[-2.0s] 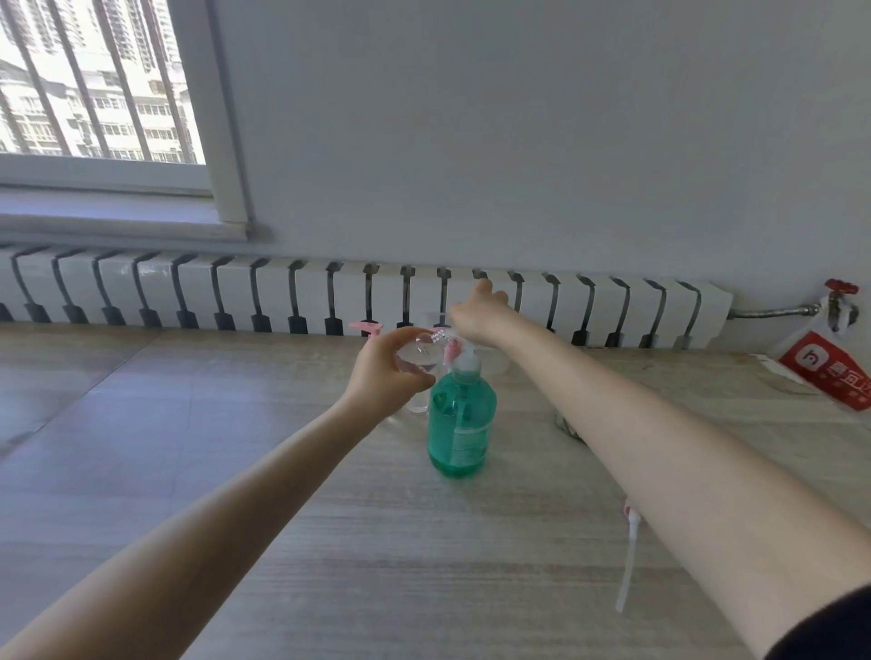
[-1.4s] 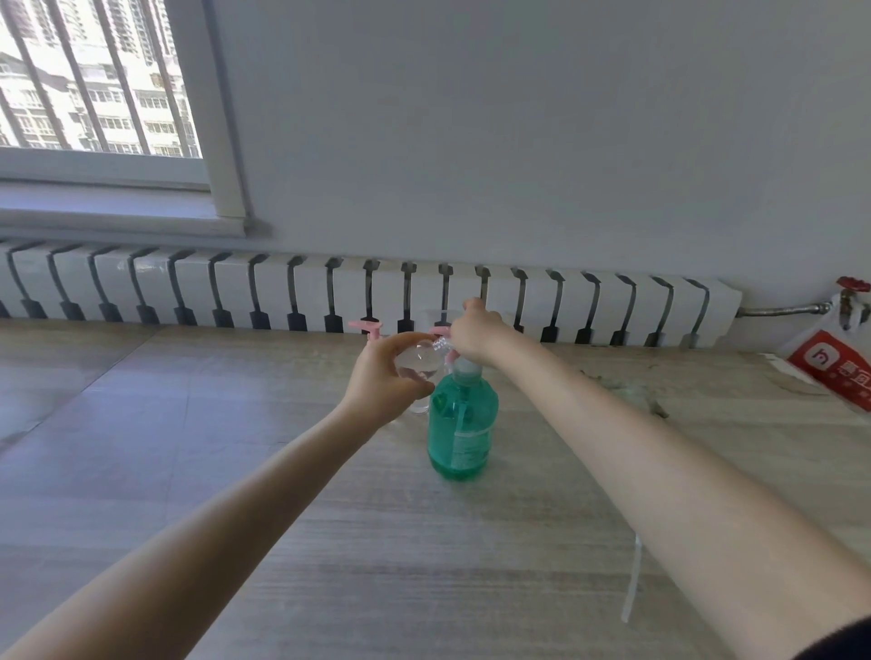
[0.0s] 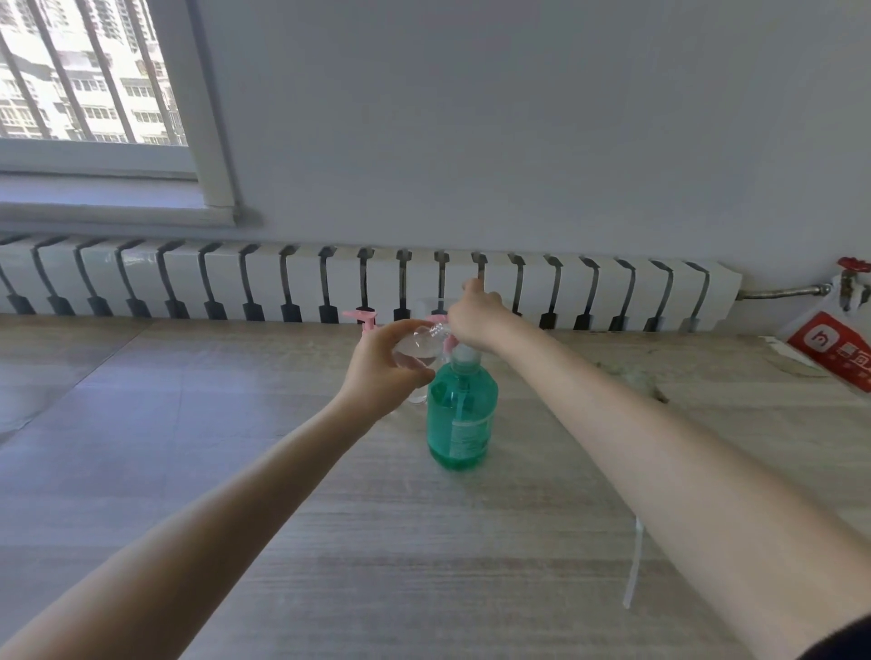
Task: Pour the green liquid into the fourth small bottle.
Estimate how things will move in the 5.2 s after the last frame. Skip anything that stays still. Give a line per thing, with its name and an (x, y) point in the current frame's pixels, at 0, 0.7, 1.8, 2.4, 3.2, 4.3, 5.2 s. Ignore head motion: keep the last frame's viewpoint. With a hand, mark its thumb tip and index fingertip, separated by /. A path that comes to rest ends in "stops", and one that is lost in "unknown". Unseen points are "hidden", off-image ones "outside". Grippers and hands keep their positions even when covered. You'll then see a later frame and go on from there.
left hand: (432, 372)/(429, 321) (439, 379)/(432, 325) (435, 386)/(426, 331) (434, 377)/(429, 321) (436, 385)/(425, 329) (429, 370)/(430, 320) (425, 365)/(408, 324)
right hand: (454, 316)/(471, 283) (460, 310)/(485, 281) (435, 312)/(452, 301) (437, 290)/(468, 278) (419, 291)/(458, 288) (425, 283)/(454, 285) (423, 275)/(458, 275)

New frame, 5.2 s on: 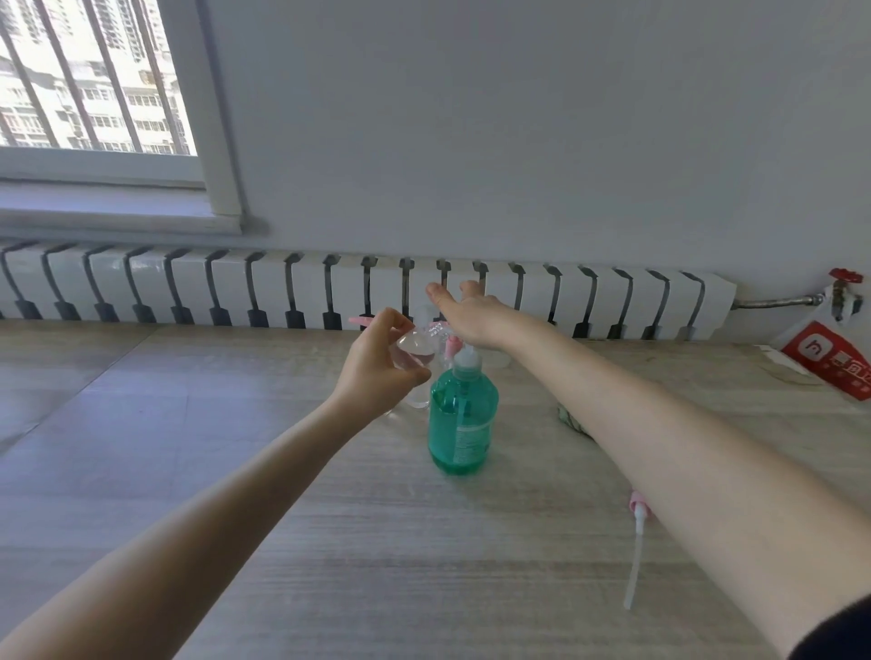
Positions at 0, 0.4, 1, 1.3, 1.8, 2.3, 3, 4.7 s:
right hand: (428, 284)/(461, 284) (416, 289)/(448, 295) (433, 280)/(468, 285) (434, 282)/(468, 281) (416, 291)/(450, 298) (417, 283)/(448, 303) (459, 319)/(467, 309) (459, 333)/(478, 304)

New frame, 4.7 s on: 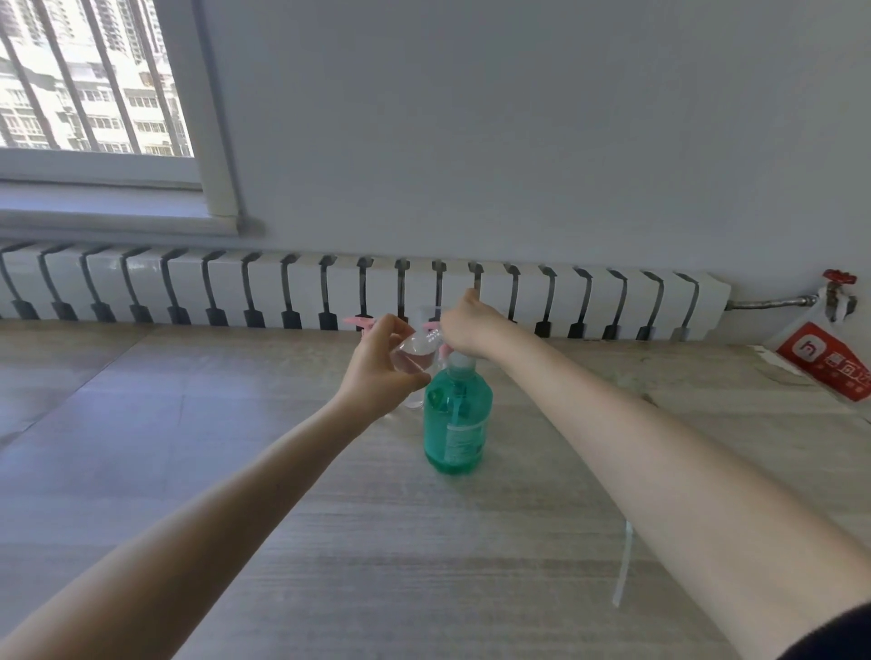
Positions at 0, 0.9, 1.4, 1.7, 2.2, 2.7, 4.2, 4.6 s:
large green pump bottle: (457, 416) (457, 416) (457, 416) (457, 416) (457, 416) (457, 416) (453, 429) (489, 390)
small clear bottle: (414, 352) (411, 354) (410, 358) (410, 361) (409, 357) (407, 361) (400, 396) (424, 417)
left hand: (428, 377)/(414, 338) (431, 376)/(413, 339) (429, 378)/(411, 343) (428, 385)/(411, 349) (427, 382)/(409, 349) (429, 386)/(412, 352) (420, 403)/(404, 373) (441, 420)/(427, 391)
right hand: (452, 333)/(471, 304) (452, 313)/(471, 301) (453, 318)/(461, 315) (438, 321)/(458, 308) (449, 305)/(467, 295) (441, 310)/(454, 298) (432, 293)/(438, 340) (487, 311)/(486, 284)

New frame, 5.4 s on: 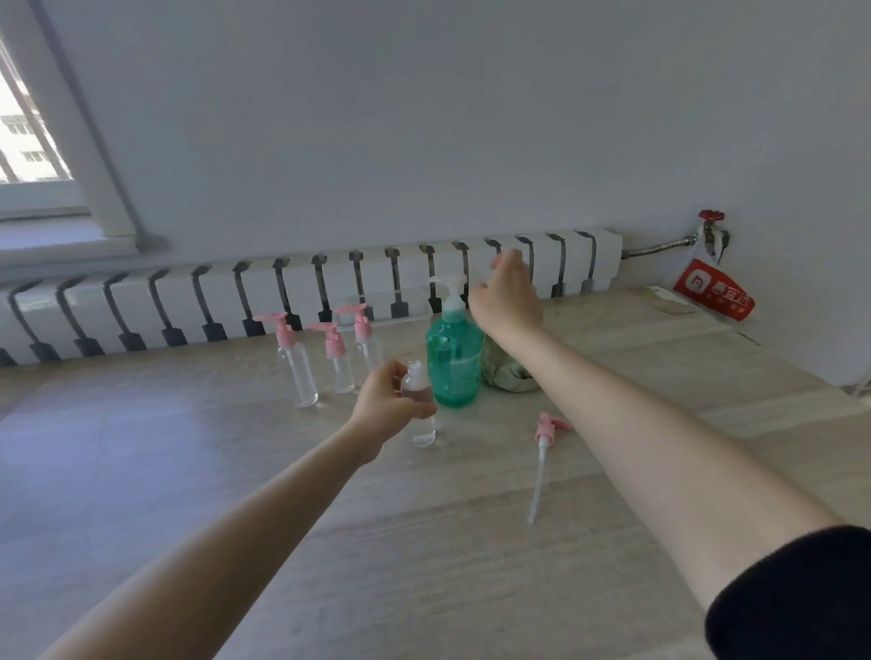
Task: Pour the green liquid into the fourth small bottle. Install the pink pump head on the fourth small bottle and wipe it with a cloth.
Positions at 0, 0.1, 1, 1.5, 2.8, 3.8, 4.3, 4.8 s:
small clear bottle: (419, 407) (421, 407) (417, 409) (384, 414) (384, 416) stops
pink pump head with tube: (546, 429) (546, 429) (508, 407) (416, 268) (373, 363) (382, 364) stops
left hand: (432, 410)/(419, 383) (435, 410)/(421, 381) (437, 405)/(429, 385) (401, 410)/(396, 391) (401, 414)/(382, 390) (402, 421)/(384, 392) (405, 420)/(380, 397) (408, 417)/(393, 406)
right hand: (482, 279)/(497, 260) (503, 299)/(509, 310) (504, 402)/(509, 403) (413, 263)/(437, 243) (368, 366)/(367, 335) (388, 358)/(390, 313) (367, 386)/(395, 323) (366, 385)/(380, 373)

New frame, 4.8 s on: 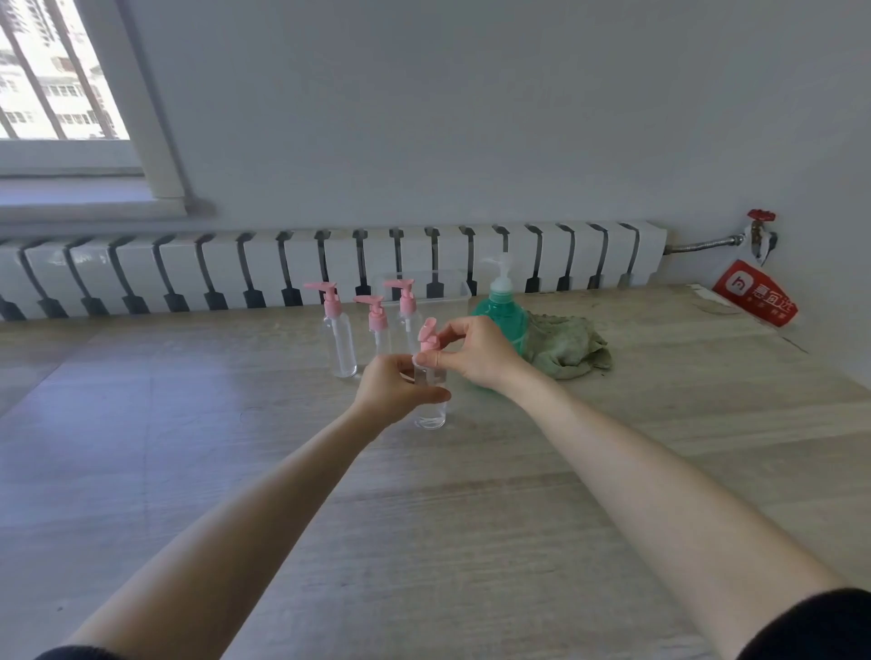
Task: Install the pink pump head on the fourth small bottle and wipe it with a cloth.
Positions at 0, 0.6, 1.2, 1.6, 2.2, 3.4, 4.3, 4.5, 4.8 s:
gray-green cloth: (565, 344) (565, 344) (565, 344) (574, 348) (557, 411) (430, 436) (431, 430) (435, 435) (452, 441)
left hand: (451, 393)/(435, 381) (451, 393)/(427, 389) (447, 379)/(416, 390) (452, 396)/(431, 357) (457, 407)/(426, 366) (412, 373)/(409, 377) (420, 334)/(416, 328) (407, 384)/(420, 364) (431, 400)/(427, 384)
right hand: (414, 357)/(426, 348) (415, 355)/(405, 346) (407, 343)/(409, 346) (554, 345)/(559, 319) (518, 383)/(527, 384) (472, 341)/(465, 348) (423, 353)/(425, 359) (426, 358)/(423, 364) (459, 358)/(446, 371)

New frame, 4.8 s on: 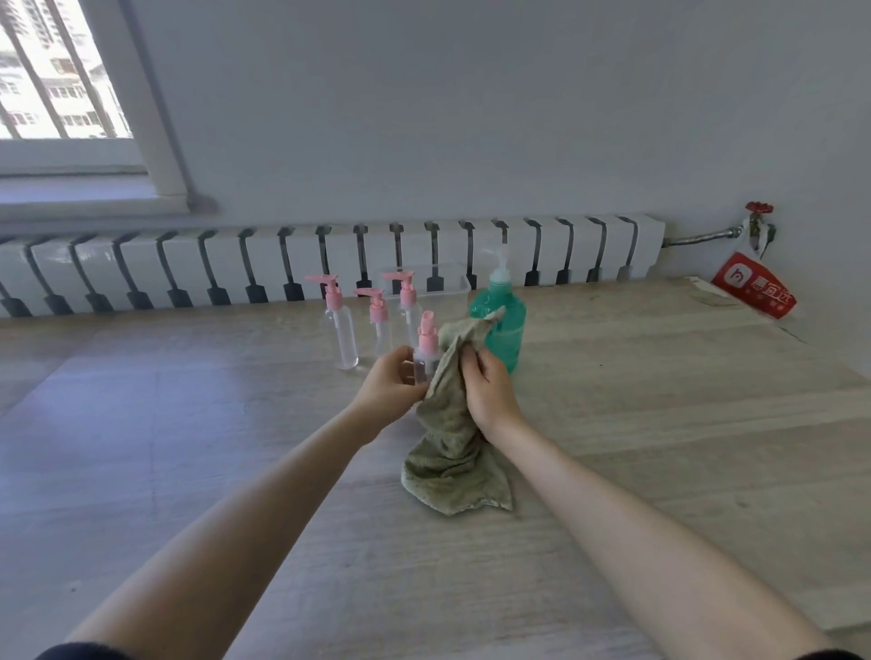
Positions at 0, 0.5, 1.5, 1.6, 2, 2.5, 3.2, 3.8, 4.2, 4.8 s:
large green pump bottle: (499, 328) (499, 328) (499, 328) (499, 328) (499, 328) (499, 328) (499, 328) (499, 328) (497, 326) (550, 268)
small clear bottle: (425, 378) (430, 372) (440, 360) (440, 360) (442, 361) (440, 327) (409, 339) (347, 367) (356, 364) (356, 364)
pink pump head with tube: (427, 335) (443, 325) (452, 318) (473, 310) (452, 317) (429, 277) (406, 287) (341, 321) (352, 320) (352, 320)
gray-green cloth: (452, 429) (453, 422) (463, 431) (463, 435) (471, 423) (471, 421) (488, 450) (478, 442) stops
left hand: (431, 390)/(428, 374) (436, 388)/(437, 365) (438, 375)/(424, 374) (432, 359)/(430, 368) (449, 387)/(438, 369) (455, 348)/(441, 335) (429, 350)/(406, 328) (364, 378)/(351, 357) (357, 364)/(325, 323) (475, 297)/(468, 286)
right hand: (458, 348)/(446, 361) (432, 346)/(421, 345) (465, 326)/(447, 328) (446, 326)/(442, 331) (465, 324)/(455, 329) (470, 317)/(447, 330) (458, 415)/(465, 420) (483, 300)/(526, 268) (467, 326)/(504, 300) (516, 263)/(557, 244)

